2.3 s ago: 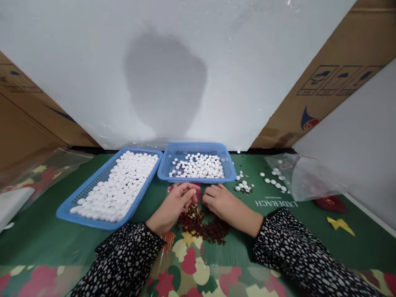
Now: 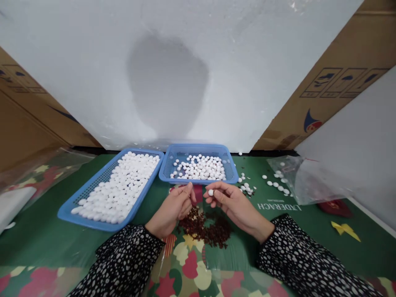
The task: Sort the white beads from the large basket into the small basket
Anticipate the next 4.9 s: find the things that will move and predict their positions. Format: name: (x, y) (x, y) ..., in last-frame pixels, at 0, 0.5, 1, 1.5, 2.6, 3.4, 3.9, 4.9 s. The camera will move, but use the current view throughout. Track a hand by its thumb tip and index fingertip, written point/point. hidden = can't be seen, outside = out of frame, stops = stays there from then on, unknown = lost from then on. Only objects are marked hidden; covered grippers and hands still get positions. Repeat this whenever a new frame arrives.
white bead: (211, 192) (217, 166) hidden hidden hidden hidden hidden hidden
white bead: hidden hidden (196, 192) (197, 197) (203, 197) hidden hidden hidden
left hand: (193, 182)/(195, 200) (197, 193)/(197, 196) (199, 190)/(201, 192) (200, 195)/(201, 202) (203, 196)/(204, 202) (194, 186)/(194, 201) (192, 194)/(193, 196) (196, 189)/(195, 195)
right hand: (212, 192)/(208, 190) (218, 166)/(216, 164) (197, 188)/(198, 189) (201, 194)/(203, 200) (205, 195)/(199, 195) (216, 172)/(216, 176) (216, 173)/(216, 175) (204, 185)/(207, 178)

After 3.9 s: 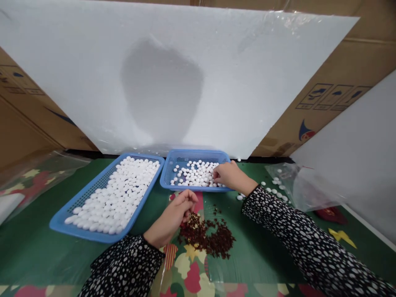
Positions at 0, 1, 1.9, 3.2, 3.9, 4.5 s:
left hand: (195, 201)/(196, 203) (200, 197)/(198, 203) (203, 202)/(196, 208) (202, 204)/(201, 204) (205, 209)/(204, 205) (208, 210)/(206, 205)
right hand: (217, 179)/(217, 181) (207, 192)/(210, 186) (202, 207)/(198, 200) (205, 169)/(202, 169) (216, 210)/(213, 210) (216, 215)/(212, 215)

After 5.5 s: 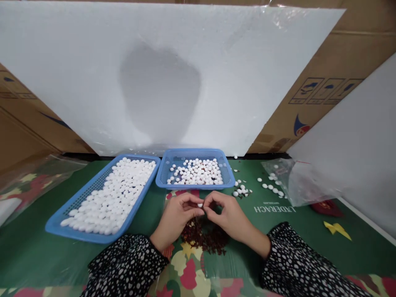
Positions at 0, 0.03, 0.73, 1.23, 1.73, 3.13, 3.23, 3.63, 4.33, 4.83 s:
left hand: (205, 211)/(203, 204) (205, 211)/(203, 204) (205, 208)/(204, 206) (208, 208)/(207, 207) (197, 206)/(191, 186) (239, 224)/(227, 216) (248, 219)/(236, 212) (248, 169)/(248, 167) (141, 186)/(141, 181) (139, 181)/(135, 183)
right hand: (207, 208)/(207, 212) (207, 208)/(207, 212) (206, 208)/(206, 210) (207, 208)/(211, 206) (194, 218)/(186, 205) (227, 213)/(233, 221) (238, 208)/(241, 216) (273, 173)/(277, 180) (240, 197)/(234, 199) (230, 200)/(227, 203)

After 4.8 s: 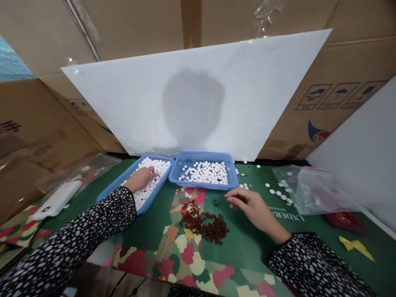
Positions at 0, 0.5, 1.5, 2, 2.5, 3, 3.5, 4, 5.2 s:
handful of white beads: hidden (156, 169) (197, 195) (199, 196) (197, 194) (189, 200) (192, 203) (197, 206) (191, 198)
white bead: hidden hidden hidden hidden (203, 192) (202, 206) stops
left hand: (157, 175)/(154, 176) (160, 164)/(163, 164) (205, 190)/(203, 194) (207, 193)/(203, 197) (204, 187)/(201, 192) (198, 184)/(197, 193) (201, 188)/(200, 195) (205, 193)/(203, 199) (197, 182)/(198, 195)
right hand: (229, 196)/(226, 199) (218, 194)/(219, 194) (207, 195)/(209, 198) (205, 196)/(209, 199) (207, 191)/(203, 189) (211, 197)/(206, 199) (215, 202)/(214, 204) (208, 194)/(208, 198) (216, 176)/(213, 177)

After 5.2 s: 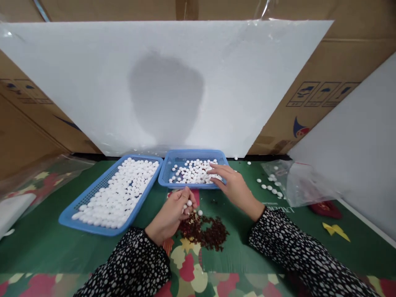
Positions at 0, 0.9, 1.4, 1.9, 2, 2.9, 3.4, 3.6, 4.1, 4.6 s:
left hand: (193, 186)/(195, 200) (204, 200)/(200, 202) (203, 198)/(198, 203) (203, 200)/(198, 203) (203, 199)/(198, 202) (202, 198)/(199, 198) (202, 200)/(201, 196) (202, 198)/(199, 202) (204, 199)/(198, 205) (200, 196)/(195, 203)
right hand: (213, 178)/(210, 178) (209, 198)/(208, 201) (207, 201)/(202, 201) (204, 201)/(202, 201) (203, 203)/(201, 202) (218, 201)/(216, 205) (207, 196)/(207, 197) (207, 197)/(206, 199) (207, 200)/(206, 204) (204, 203)/(201, 205)

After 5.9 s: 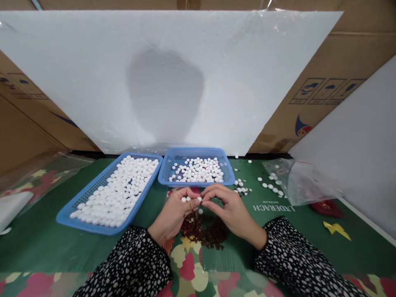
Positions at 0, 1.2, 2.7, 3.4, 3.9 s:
left hand: (204, 198)/(195, 201) (196, 195)/(197, 198) (205, 203)/(200, 205) (196, 194)/(198, 199) (204, 198)/(202, 198)
right hand: (203, 200)/(204, 204) (212, 176)/(205, 175) (205, 204)/(208, 204) (221, 203)/(218, 205) (215, 210)/(213, 214)

